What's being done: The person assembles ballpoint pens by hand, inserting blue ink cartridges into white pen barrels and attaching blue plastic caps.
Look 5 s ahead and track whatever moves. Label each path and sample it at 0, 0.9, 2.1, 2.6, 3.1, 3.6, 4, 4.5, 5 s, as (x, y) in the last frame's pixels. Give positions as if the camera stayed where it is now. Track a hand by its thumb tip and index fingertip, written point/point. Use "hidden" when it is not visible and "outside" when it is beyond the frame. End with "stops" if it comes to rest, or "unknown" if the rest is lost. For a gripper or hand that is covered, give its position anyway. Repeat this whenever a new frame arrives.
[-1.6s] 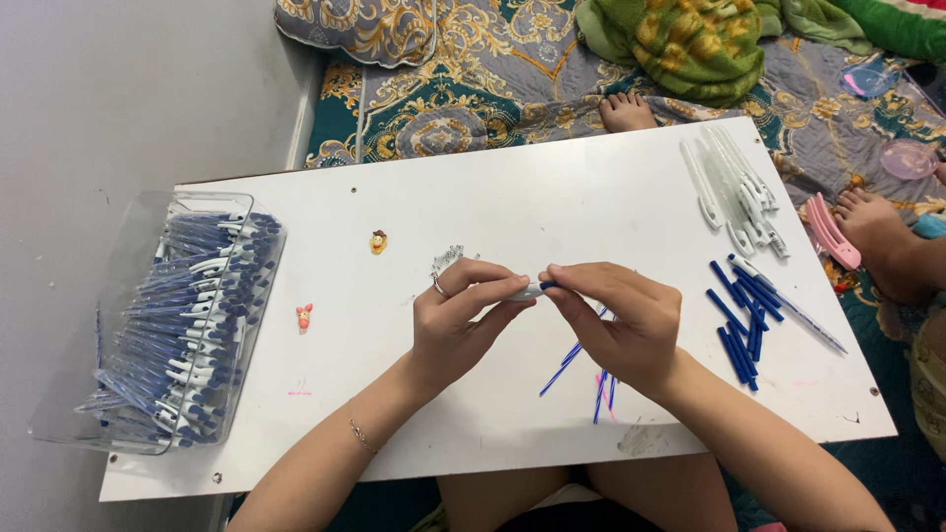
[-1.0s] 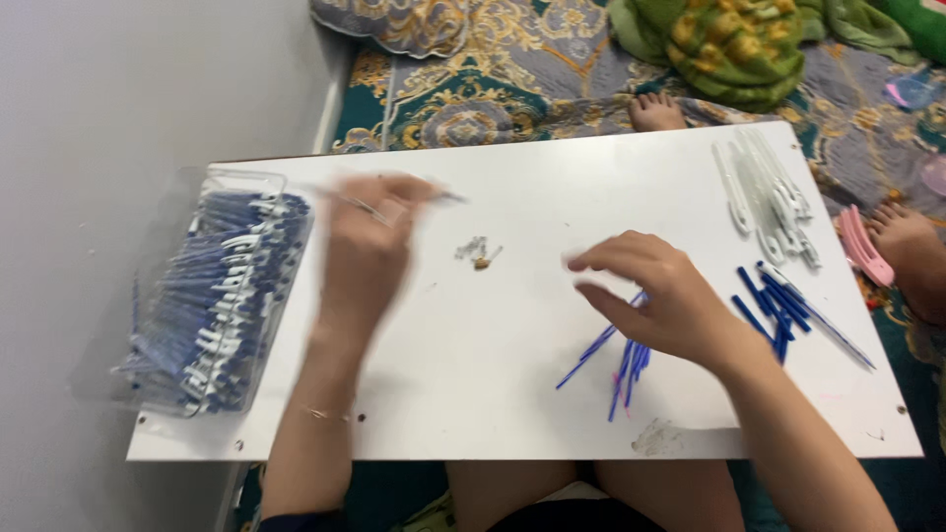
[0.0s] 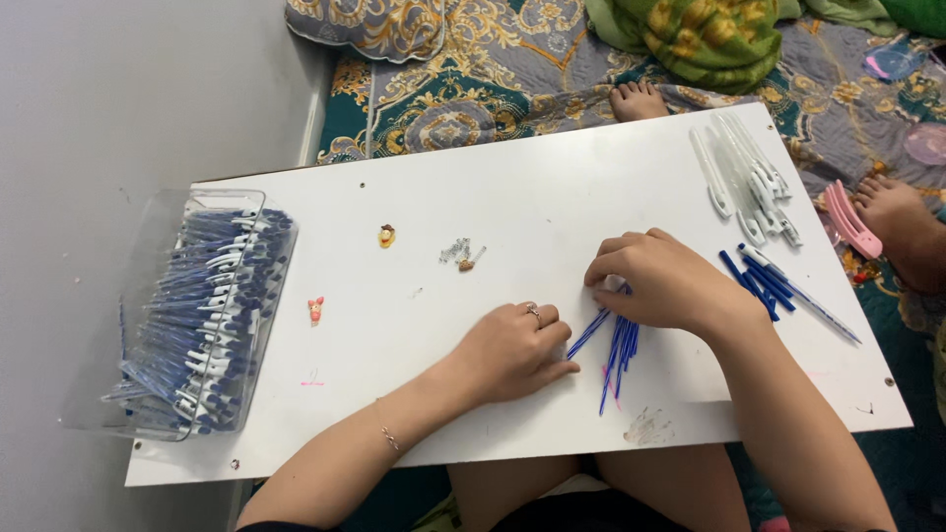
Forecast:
blue ink cartridge: (587, 334) (569, 290) (572, 291) (571, 291) (553, 252) (565, 262) (567, 262) (550, 302) hidden
clear pen barrel with white clip: hidden hidden hidden hidden hidden (640, 217) (657, 170) (558, 247) (523, 308)
left hand: (570, 366)/(560, 338) (519, 318)/(515, 317) (522, 317)/(518, 319) (525, 317)/(522, 318) (533, 295)/(540, 273) (545, 301)/(549, 285) (544, 304)/(550, 288) (543, 298)/(558, 265) (533, 305)/(526, 298)
right hand: (604, 297)/(593, 292) (634, 261)/(627, 265) (630, 261)/(625, 265) (621, 271)/(612, 271) (697, 195)/(712, 180) (646, 239)/(655, 235) (630, 201)/(624, 187) (562, 250)/(564, 211) (644, 274)/(661, 291)

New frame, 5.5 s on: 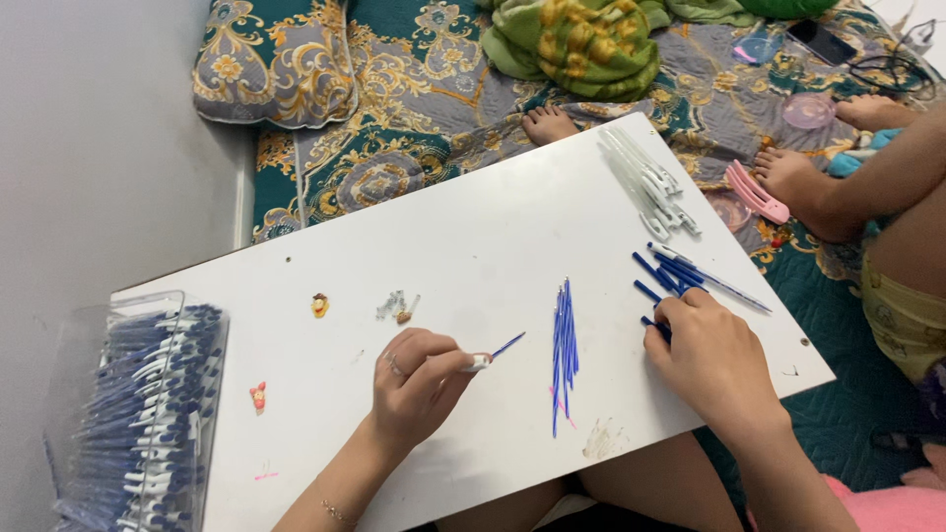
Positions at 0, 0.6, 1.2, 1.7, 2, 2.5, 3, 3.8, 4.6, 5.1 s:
blue ink cartridge: (500, 352) (500, 352) (500, 352) (500, 352) (500, 352) (500, 352) (472, 376) (493, 332) (512, 289) (510, 296)
clear pen barrel with white clip: (464, 364) (454, 345) (431, 339) (430, 341) (432, 343) (423, 340) (100, 356) hidden hidden hidden
blue plastic cap: (656, 327) (615, 311) (507, 294) (498, 307) (482, 316) (470, 325) hidden hidden hidden hidden
left hand: (475, 351)/(473, 358) (469, 345)/(463, 335) (459, 337)/(444, 328) (456, 338)/(445, 333) (456, 340)/(443, 334) (442, 345)/(445, 330) (138, 376)/(145, 342) (419, 311)/(421, 309) (451, 331)/(453, 325) (460, 329)/(463, 327)
right hand: (655, 331)/(664, 331) (615, 319)/(608, 305) (520, 282)/(515, 268) (500, 304)/(493, 296) (488, 317)/(477, 301) (482, 323)/(465, 300) (487, 391)/(466, 380) (487, 339)/(476, 334) (512, 292)/(507, 285) (508, 299)/(505, 293)

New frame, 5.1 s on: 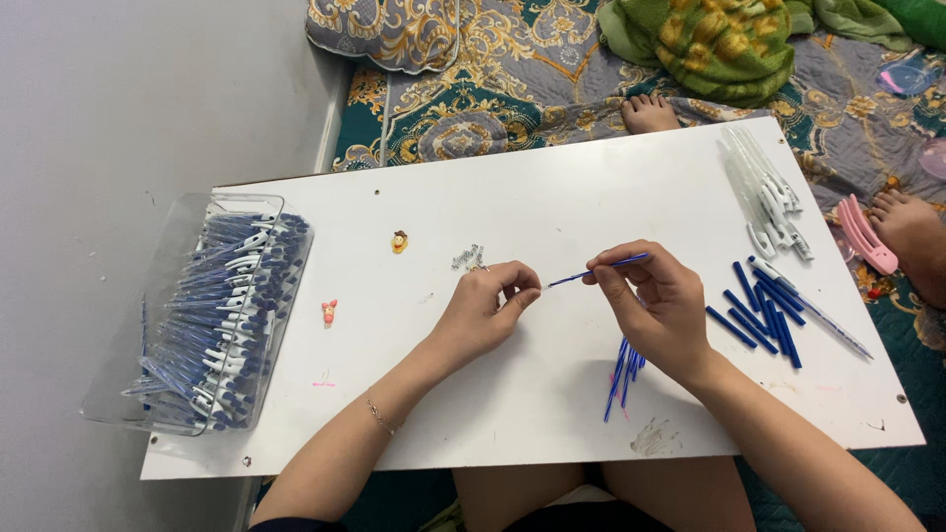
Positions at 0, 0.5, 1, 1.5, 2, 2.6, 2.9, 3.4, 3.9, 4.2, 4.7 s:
blue ink cartridge: (597, 270) (576, 268) (548, 268) (549, 267) (494, 241) (507, 239) (479, 234) (501, 235) hidden hidden hidden
clear pen barrel with white clip: hidden hidden hidden (765, 212) (666, 297) (578, 336) (556, 307) (515, 302) (522, 303) (527, 314) (516, 309)
blue plastic cap: (730, 328) (730, 328) (730, 328) (730, 328) (730, 328) (730, 328) (730, 328) (713, 317) (636, 294) (599, 304) (586, 312)
left hand: (536, 292)/(539, 290) (547, 308)/(567, 283) (548, 304)/(557, 303) (548, 305)/(559, 302) (522, 274)/(527, 261) (530, 277)/(546, 263) (536, 290)/(540, 246) (514, 281)/(530, 241) (550, 313)/(547, 281) (554, 315)/(548, 313) (548, 304)/(542, 315)
right hand: (601, 272)/(599, 264) (609, 248)/(608, 216) (768, 209)/(773, 210) (754, 212)/(756, 207) (632, 273)/(637, 274) (556, 319)/(559, 323) (585, 283)/(587, 286) (728, 321)/(721, 329) (642, 289)/(646, 265) (615, 305)/(619, 286) (602, 313)/(597, 312)

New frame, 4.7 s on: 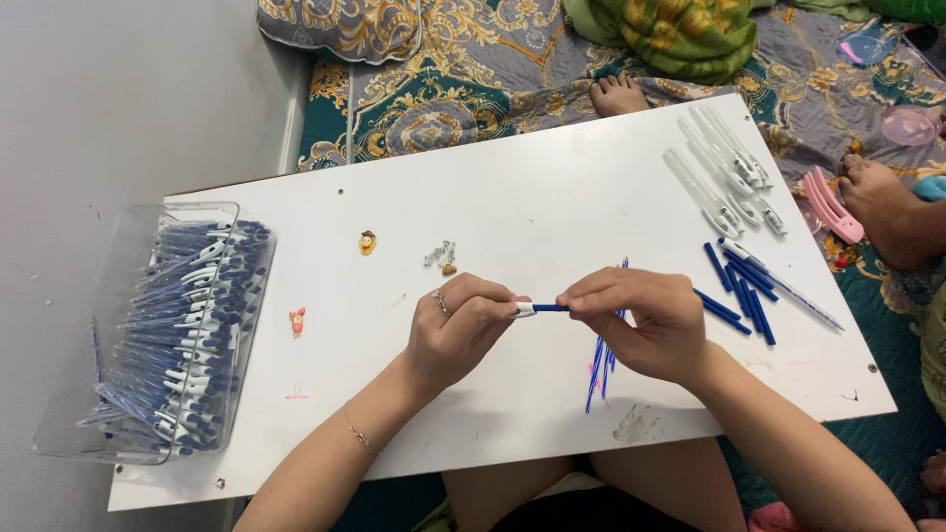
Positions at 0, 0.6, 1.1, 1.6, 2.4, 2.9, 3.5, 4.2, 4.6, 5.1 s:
clear pen barrel with white clip: (488, 309) (468, 307) (483, 314) (476, 313) (485, 322) (409, 261) (178, 263) hidden hidden hidden
blue plastic cap: (559, 307) (549, 330) (541, 322) hidden hidden (471, 261) hidden hidden hidden hidden
blue ink cartridge: hidden hidden hidden hidden hidden hidden (597, 331) (568, 304) (588, 284) (468, 348)
left hand: (521, 301)/(515, 313) (512, 304)/(507, 324) (521, 307)/(512, 327) (521, 305)/(489, 327) (529, 314)/(495, 320) (445, 258)/(443, 254) (188, 277)/(201, 229) (416, 264)/(431, 263) (421, 262)/(428, 259) (427, 263)/(434, 263)
right hand: (575, 308)/(570, 308) (573, 332)/(570, 348) (556, 323)/(543, 334) (552, 315)/(534, 323) (556, 319)/(543, 331) (554, 304)/(545, 274) (603, 336)/(583, 344) (581, 302)/(575, 307) (576, 293)/(578, 287) (488, 346)/(475, 344)

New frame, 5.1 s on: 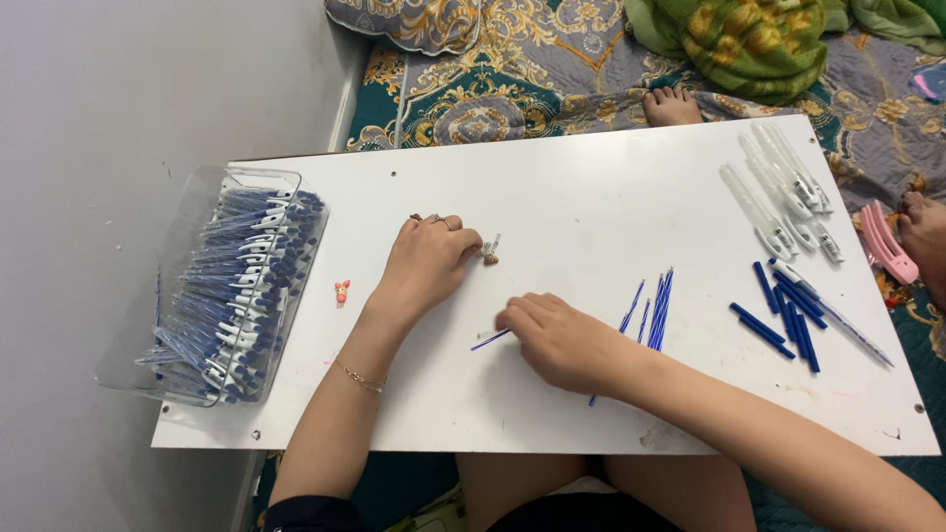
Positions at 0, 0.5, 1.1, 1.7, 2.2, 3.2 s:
blue ink cartridge: (503, 334) (514, 263) (596, 199) (562, 222) (540, 230) (475, 207)
clear pen barrel with white clip: hidden hidden hidden hidden (748, 182) (550, 286)
left hand: (470, 248)/(477, 249) (467, 233)/(470, 234) (519, 278)/(522, 262) (533, 274)/(536, 260) (543, 266)/(546, 253) (500, 218)/(503, 211)
right hand: (522, 334)/(509, 331) (519, 264)/(517, 260) (594, 190)/(566, 203) (555, 217)/(539, 231) (728, 188)/(750, 179) (547, 330)/(547, 313)

